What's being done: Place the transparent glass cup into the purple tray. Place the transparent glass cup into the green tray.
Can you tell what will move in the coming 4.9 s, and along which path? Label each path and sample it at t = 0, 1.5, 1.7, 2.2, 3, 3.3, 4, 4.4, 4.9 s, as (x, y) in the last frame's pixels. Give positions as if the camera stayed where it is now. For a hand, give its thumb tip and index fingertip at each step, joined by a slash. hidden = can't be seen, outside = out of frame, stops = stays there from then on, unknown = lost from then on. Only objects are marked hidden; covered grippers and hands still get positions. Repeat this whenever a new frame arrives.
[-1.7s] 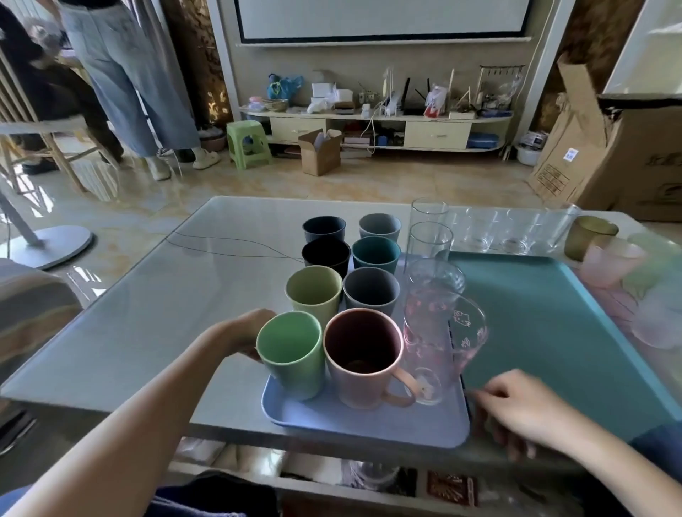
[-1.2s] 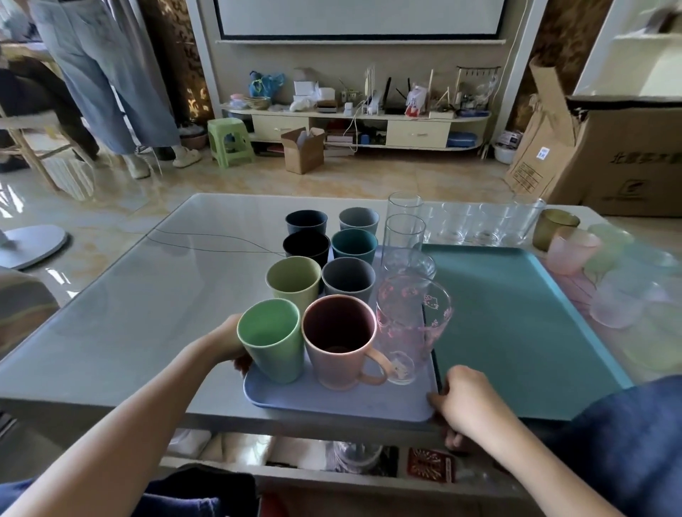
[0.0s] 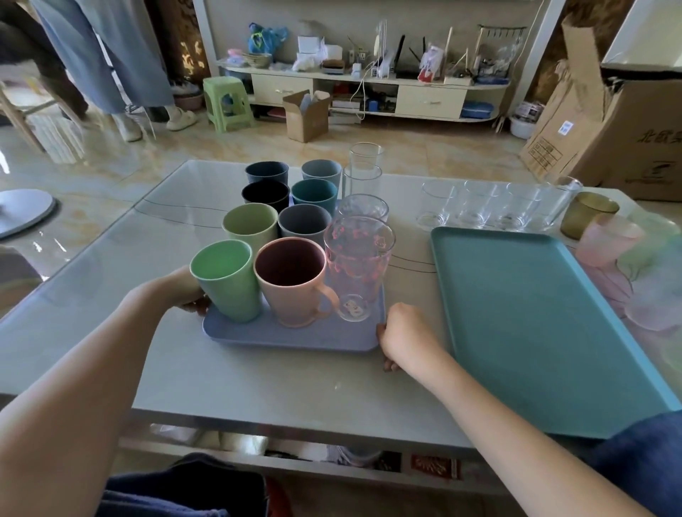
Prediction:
green tray: (533, 317) (534, 325) (510, 322) (504, 325) (516, 316) stops
short clear glass: (435, 204) (435, 204) (435, 204) (435, 204) (441, 219) (436, 227) (441, 224) stops
short clear glass: (476, 205) (476, 205) (476, 205) (476, 205) (476, 205) (476, 205) (478, 202) (512, 236) (442, 255)
left hand: (206, 292)/(207, 299) (431, 307)/(436, 269) (407, 308)/(416, 269) (411, 289)/(417, 269) (416, 287)/(421, 265) (417, 285)/(421, 265) (417, 286)/(422, 263) (418, 288)/(411, 258) (418, 307)/(409, 273)
right hand: (390, 328)/(387, 339) (629, 352)/(610, 324) (600, 337)/(583, 324) (470, 225)/(468, 203) (446, 227)/(447, 226) (433, 236)/(433, 232) (477, 203)/(478, 207) (525, 248)/(524, 251) (446, 258)/(450, 259)

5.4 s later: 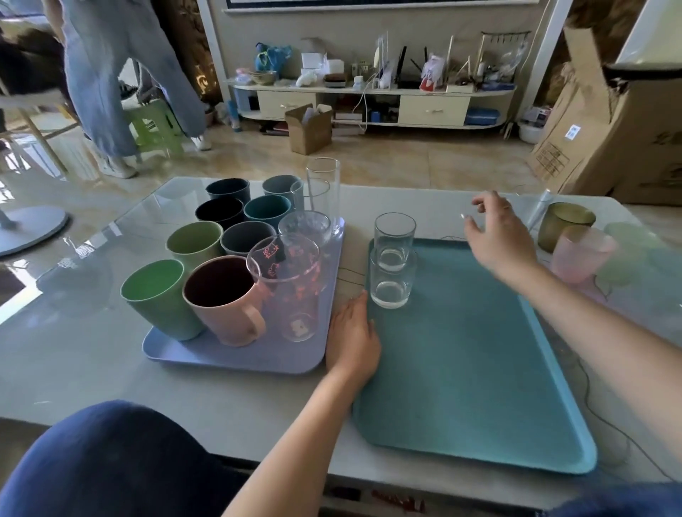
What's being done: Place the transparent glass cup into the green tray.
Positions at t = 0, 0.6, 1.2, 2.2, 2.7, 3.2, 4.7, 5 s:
short clear glass: (492, 216) (490, 215) (461, 304) (393, 310) stops
tall clear glass: (536, 213) (536, 213) (536, 213) (536, 213) (520, 221) (518, 197) (382, 348) (382, 348)
left hand: (364, 317)/(360, 287) (368, 312)/(361, 279) (367, 337)/(360, 299) (360, 339)/(364, 304) (362, 333)/(366, 300) (361, 330)/(363, 298) (348, 356)/(357, 339) (331, 337)/(336, 318)
right hand: (466, 212)/(475, 199) (490, 214)/(488, 217) (472, 311)/(476, 314) (496, 231)/(504, 208) (520, 212)/(530, 192) (529, 195)/(530, 201) (540, 380)/(558, 380) (579, 376)/(568, 370)

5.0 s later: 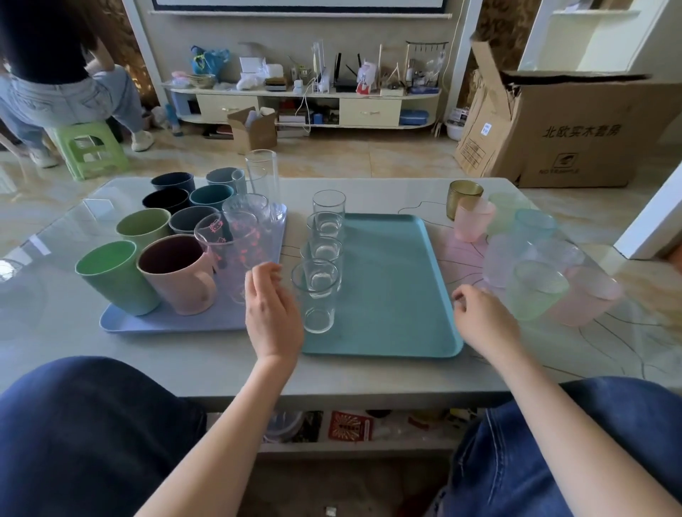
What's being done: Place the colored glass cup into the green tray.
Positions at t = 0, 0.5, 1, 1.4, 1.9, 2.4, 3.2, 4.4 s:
frosted pale lavender cup: (505, 261) (505, 261) (493, 249) (394, 191) (374, 209) stops
frosted green cup: (534, 290) (534, 290) (530, 285) (473, 263) (441, 254) (427, 240) (380, 241) (375, 237)
frosted pink cup: (474, 220) (474, 220) (474, 220) (474, 220) (474, 220) (474, 220) (474, 220) (432, 221)
frosted pale lavender cup: (557, 258) (557, 258) (557, 258) (557, 258) (557, 258) (557, 258) (557, 258) (529, 264)
left hand: (271, 287)/(275, 272) (472, 224)/(499, 212) (472, 271)/(474, 267) (392, 186)/(393, 191) (372, 206)/(371, 207) (415, 222)/(419, 216) (368, 223)/(357, 230) (433, 216)/(432, 217)
right hand: (463, 299)/(458, 299) (526, 253)/(537, 265) (535, 290)/(533, 295) (486, 261)/(477, 264) (455, 253)/(446, 256) (437, 243)/(432, 239) (456, 242)/(445, 232) (538, 244)/(518, 244)

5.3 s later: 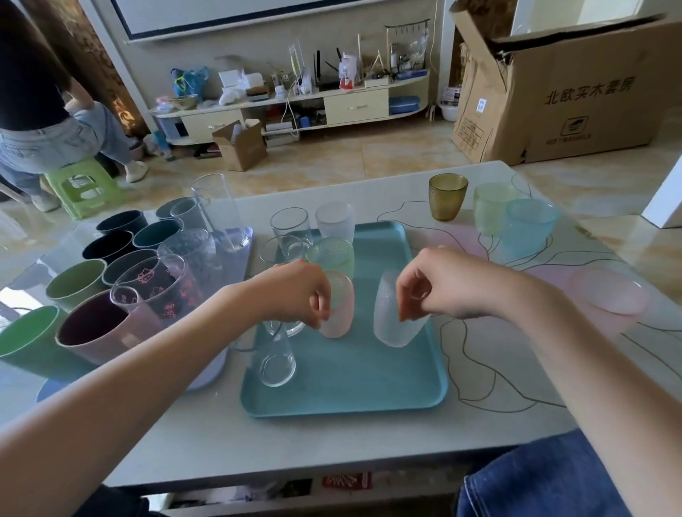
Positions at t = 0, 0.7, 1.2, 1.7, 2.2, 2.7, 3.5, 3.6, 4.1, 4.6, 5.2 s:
frosted pale lavender cup: (399, 310) (325, 356) stops
amber glass cup: (448, 196) (448, 196) (448, 196) (453, 193) (392, 195) (385, 220) (383, 212) stops
frosted blue cup: (527, 227) (527, 227) (527, 227) (532, 210) (491, 231) (465, 235) (405, 241) (393, 253) (380, 256) stops
frosted green cup: (496, 208) (496, 208) (496, 208) (496, 208) (496, 208) (496, 208) (496, 208) (496, 208) (496, 208) (499, 207) (481, 233)
frosted salmon pink cup: (604, 302) (604, 302) (604, 302) (604, 302) (604, 302) (604, 302) (604, 302) (604, 302) (604, 302) (590, 309) (555, 294)
left hand: (320, 321)/(328, 317) (318, 298)/(332, 290) (355, 234)/(370, 235) (438, 191)/(447, 194) (384, 201)/(383, 204) (378, 227)/(372, 229) (396, 249)/(399, 239) (382, 261)/(383, 251) (408, 244)/(400, 238) (490, 220)/(500, 195) (474, 234)/(467, 233)
right hand: (427, 298)/(401, 316) (381, 355)/(365, 378) (473, 212)/(444, 220) (525, 229)/(514, 217) (499, 227)/(491, 230) (477, 237)/(465, 235) (430, 237)/(407, 229) (435, 232)/(409, 227) (476, 231)/(457, 232) (540, 267)/(579, 266) (558, 301)/(546, 299)

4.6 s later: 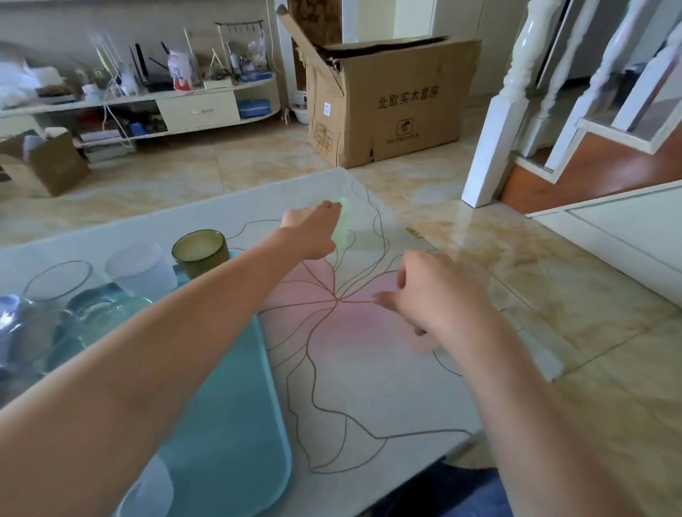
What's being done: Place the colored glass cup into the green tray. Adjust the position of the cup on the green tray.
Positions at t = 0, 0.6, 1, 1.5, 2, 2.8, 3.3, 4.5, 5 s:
green tray: (170, 389) (170, 389) (170, 389) (170, 389) (170, 389) (165, 399) (176, 383) (216, 352) (216, 352)
frosted green cup: (335, 222) (308, 261) (215, 356) (240, 357) (271, 318) stops
frosted salmon pink cup: (421, 320) (393, 307) (371, 343) (278, 403) (237, 438) (281, 380) stops
left hand: (328, 237)/(334, 208) (303, 264)/(294, 264) (205, 371)/(201, 369) (217, 387)/(220, 368) outside/(16, 369) outside/(10, 471) (19, 508)/(33, 447) (38, 282)/(74, 273) (91, 255)/(127, 255)
right hand: (367, 293)/(401, 285) (390, 324)/(383, 320) (376, 356)/(355, 376) (276, 448)/(250, 446) (262, 471)/(237, 461) (296, 413)/(301, 430) (285, 392)/(293, 430) (302, 205)/(294, 211) (262, 199)/(243, 208)

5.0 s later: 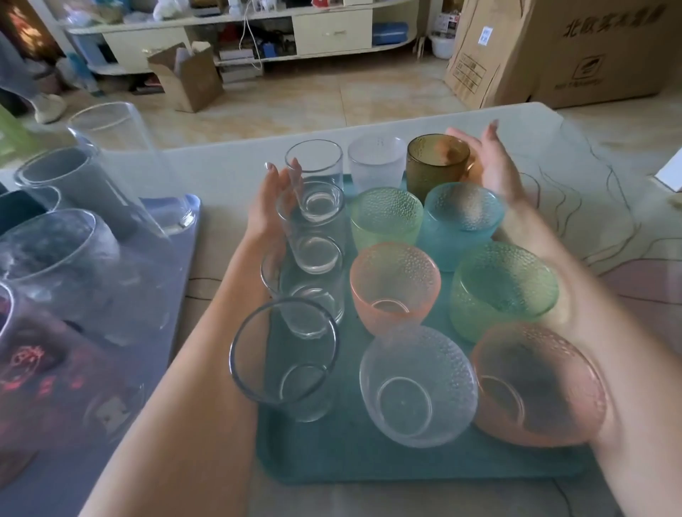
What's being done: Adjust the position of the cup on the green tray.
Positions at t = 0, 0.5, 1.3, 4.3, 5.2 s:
tall clear glass: (292, 362) (292, 362) (292, 362) (305, 339) (305, 358)
amber glass cup: (436, 163) (437, 165) (441, 167) (456, 181) (456, 181)
frosted salmon pink cup: (536, 384) (536, 384) (536, 384) (514, 353) (489, 399)
left hand: (276, 165)/(309, 172) (274, 169)/(313, 175) (311, 119)/(347, 161) (300, 348)/(268, 307) (320, 349)/(304, 316)
right hand: (488, 123)/(442, 135) (478, 130)/(434, 140) (424, 96)/(375, 156) (525, 378)/(575, 369) (432, 284)/(409, 292)

